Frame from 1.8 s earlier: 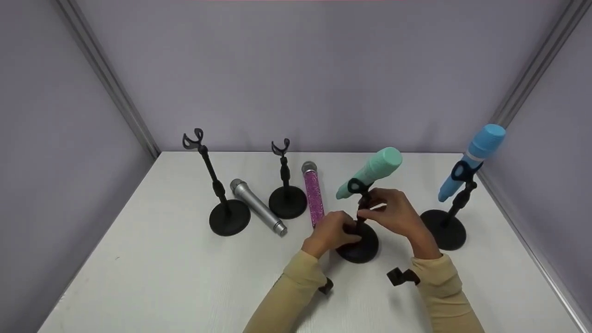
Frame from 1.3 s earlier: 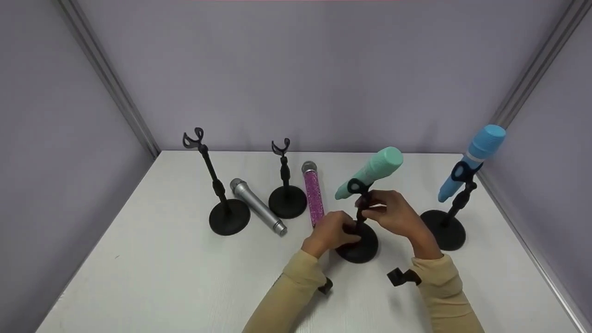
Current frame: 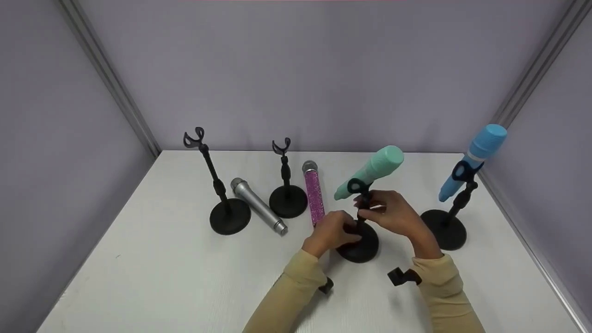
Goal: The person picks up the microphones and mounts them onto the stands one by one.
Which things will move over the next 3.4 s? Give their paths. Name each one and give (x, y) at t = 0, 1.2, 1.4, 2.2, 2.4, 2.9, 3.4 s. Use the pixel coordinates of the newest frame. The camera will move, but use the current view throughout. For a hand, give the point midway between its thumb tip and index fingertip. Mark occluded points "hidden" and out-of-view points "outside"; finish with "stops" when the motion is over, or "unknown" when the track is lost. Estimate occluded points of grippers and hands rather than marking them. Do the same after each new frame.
mint green microphone: (371, 171) (371, 171) (373, 170) (377, 160) (378, 159) (381, 148) (384, 135)
right hand: (357, 208) (360, 201) (361, 201) (363, 192) (362, 190) (365, 181) (366, 172)

